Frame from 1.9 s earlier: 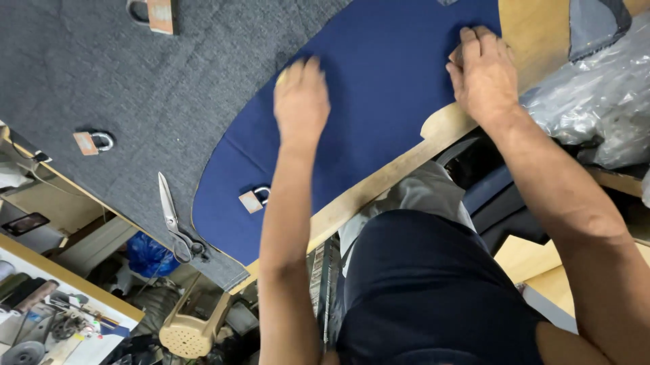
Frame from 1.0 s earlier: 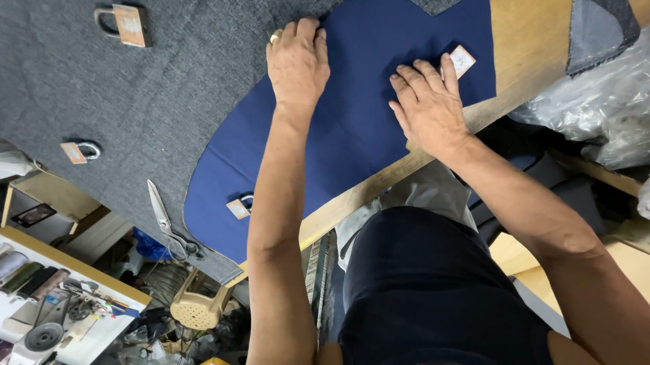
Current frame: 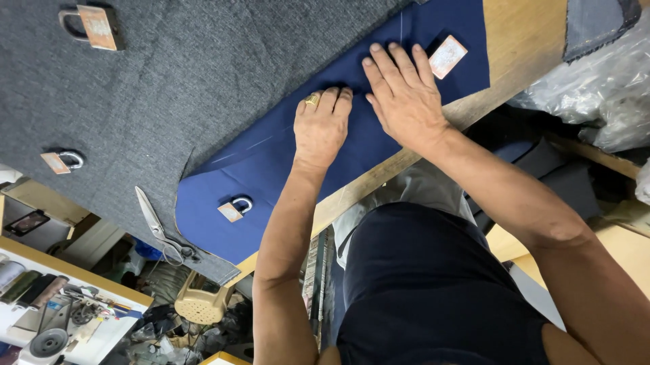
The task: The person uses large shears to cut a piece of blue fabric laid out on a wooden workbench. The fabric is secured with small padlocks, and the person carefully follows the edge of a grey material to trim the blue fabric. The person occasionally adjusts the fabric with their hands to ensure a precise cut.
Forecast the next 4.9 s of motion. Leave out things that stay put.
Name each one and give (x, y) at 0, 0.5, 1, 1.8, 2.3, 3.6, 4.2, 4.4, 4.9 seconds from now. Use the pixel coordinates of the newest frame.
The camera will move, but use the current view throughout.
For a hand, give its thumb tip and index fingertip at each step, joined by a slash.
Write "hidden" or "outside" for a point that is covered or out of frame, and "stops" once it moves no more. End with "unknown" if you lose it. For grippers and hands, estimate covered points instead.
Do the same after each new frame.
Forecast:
blue fabric piece with curved edge: (347, 137) (351, 136) (345, 137) (319, 145) (315, 148) (324, 141) (301, 155) (293, 164) (300, 143)
left hand: (342, 94)/(347, 89) (343, 96)/(350, 92) (345, 110)/(350, 96) (235, 171)/(237, 165) (213, 155)/(221, 154) (211, 150)/(212, 150) (205, 158)/(212, 154) (203, 159)/(210, 155) (209, 163)/(201, 156)
right hand: (368, 91)/(367, 59) (364, 79)/(371, 41) (367, 90)/(370, 43) unknown

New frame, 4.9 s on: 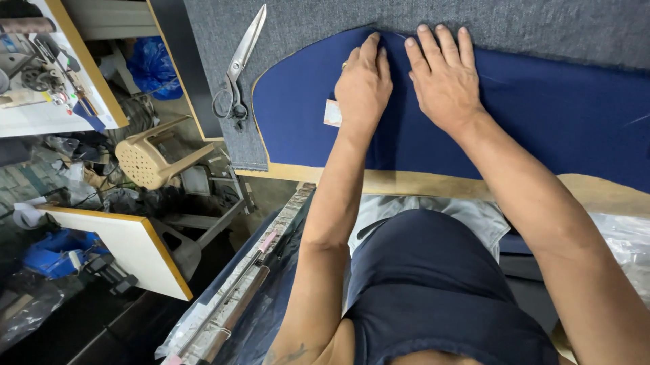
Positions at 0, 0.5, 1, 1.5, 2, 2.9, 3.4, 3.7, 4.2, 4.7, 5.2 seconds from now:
blue fabric piece with curved edge: (493, 112) (495, 109) (494, 109) (494, 111) (492, 110) (482, 122) (487, 119) (485, 121) (483, 118) (487, 123) (487, 128)
left hand: (382, 51)/(377, 37) (375, 58)/(376, 27) (390, 68)/(390, 36) (391, 67)/(388, 32) (391, 67)/(388, 31) (389, 68)/(388, 29) (371, 79)/(384, 38) (379, 84)/(386, 37) (375, 81)/(386, 32) (375, 87)/(387, 27) (375, 86)/(388, 27)
right hand: (412, 70)/(409, 41) (405, 69)/(403, 38) (404, 70)/(402, 37) (403, 71)/(401, 38) (403, 70)/(404, 36) (445, 95)/(460, 53) (446, 99)/(461, 54) (449, 102)/(465, 60) (479, 114)/(504, 69) (528, 122)/(570, 79) (559, 124)/(609, 87)

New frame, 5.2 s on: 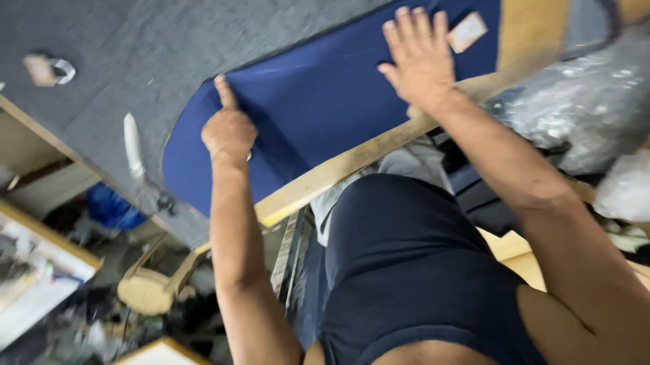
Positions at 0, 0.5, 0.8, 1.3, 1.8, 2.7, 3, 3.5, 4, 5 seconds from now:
blue fabric piece with curved edge: (335, 101) (349, 93) (335, 96) (329, 101) (327, 102) (336, 102) (306, 114) (318, 101) (326, 108) (294, 123)
left hand: (236, 123)/(213, 78) (238, 122)/(215, 80) (241, 118)/(220, 80) (250, 114)/(244, 86) (251, 109)/(238, 83) (245, 113)/(219, 79) (235, 106)/(217, 77) (234, 102)/(217, 76) (238, 115)/(219, 78) (155, 188)/(146, 179)
right hand: (380, 67)/(387, 22) (294, 99)/(282, 63) (258, 105)/(243, 71) (253, 108)/(243, 74) (252, 110)/(241, 75) (262, 113)/(248, 78) (305, 93)/(308, 53) (369, 41)/(393, 5) (350, 53)/(366, 21) (240, 107)/(229, 75)

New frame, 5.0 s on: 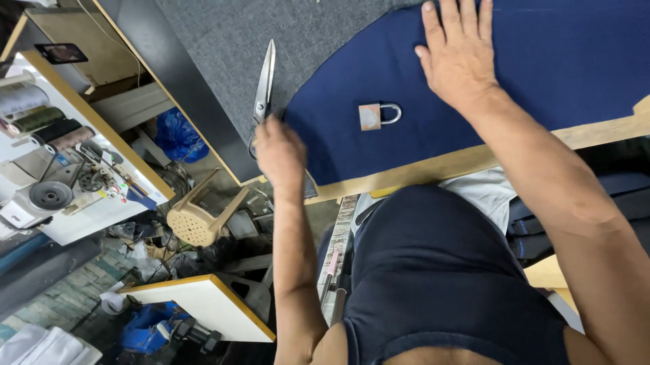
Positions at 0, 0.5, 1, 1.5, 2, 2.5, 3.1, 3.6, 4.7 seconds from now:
large metal shears: (261, 109) (262, 112) (258, 116) (305, 97) (301, 76) (300, 72) (300, 36) (297, 35) (301, 31)
left hand: (284, 128)/(275, 115) (270, 140)/(262, 139) (267, 153)/(258, 150) (298, 125)/(309, 119) (277, 107)/(286, 109) (274, 103)/(277, 105) (277, 52)/(272, 62) (264, 44)/(280, 53) (275, 45)/(282, 51)

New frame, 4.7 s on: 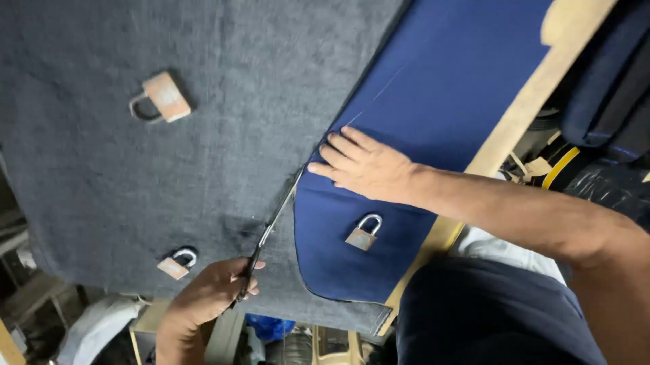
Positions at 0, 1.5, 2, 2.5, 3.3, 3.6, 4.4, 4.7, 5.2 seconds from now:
large metal shears: (267, 231) (268, 218) (274, 206) (282, 195) (292, 190) (290, 193) (292, 187) (295, 184) (308, 166)
left hand: (257, 280)/(267, 264) (252, 263)/(267, 248) (261, 254)/(268, 254) (271, 242)/(271, 248) (289, 240)/(290, 225) (288, 241)/(289, 225) (273, 233)/(291, 217) (275, 229)/(295, 213) (297, 215)/(306, 197)
right hand: (335, 181)/(312, 164) (329, 184)/(321, 156) (330, 183)/(323, 152) (332, 181)/(326, 152) (362, 134)/(358, 101) (383, 102)/(386, 44) (388, 90)/(382, 51) (390, 90)/(383, 53) (393, 81)/(381, 44)

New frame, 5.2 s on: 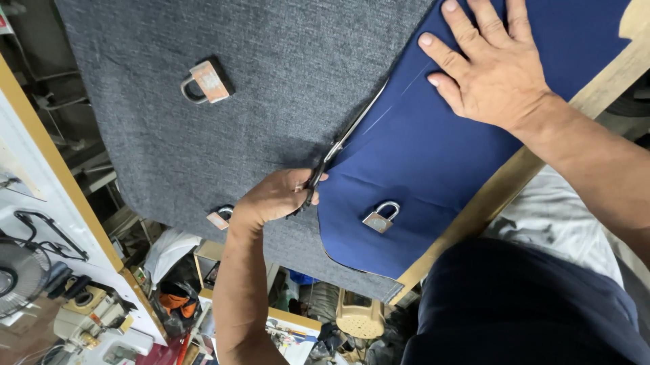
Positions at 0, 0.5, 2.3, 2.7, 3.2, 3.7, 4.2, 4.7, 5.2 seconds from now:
large metal shears: (334, 150) (343, 148) (345, 138) (355, 127) (368, 115) (382, 98) (399, 77) (411, 61) (424, 45)
left hand: (318, 196)/(331, 178) (330, 194)/(332, 200) (325, 176)/(342, 167) (346, 170)/(353, 158) (355, 160)/(363, 145) (372, 147)/(377, 126) (388, 130)/(388, 122) (399, 113)/(407, 105) (412, 97)/(420, 90)
right hand: (427, 75)/(418, 34) (462, 30)/outside unknown

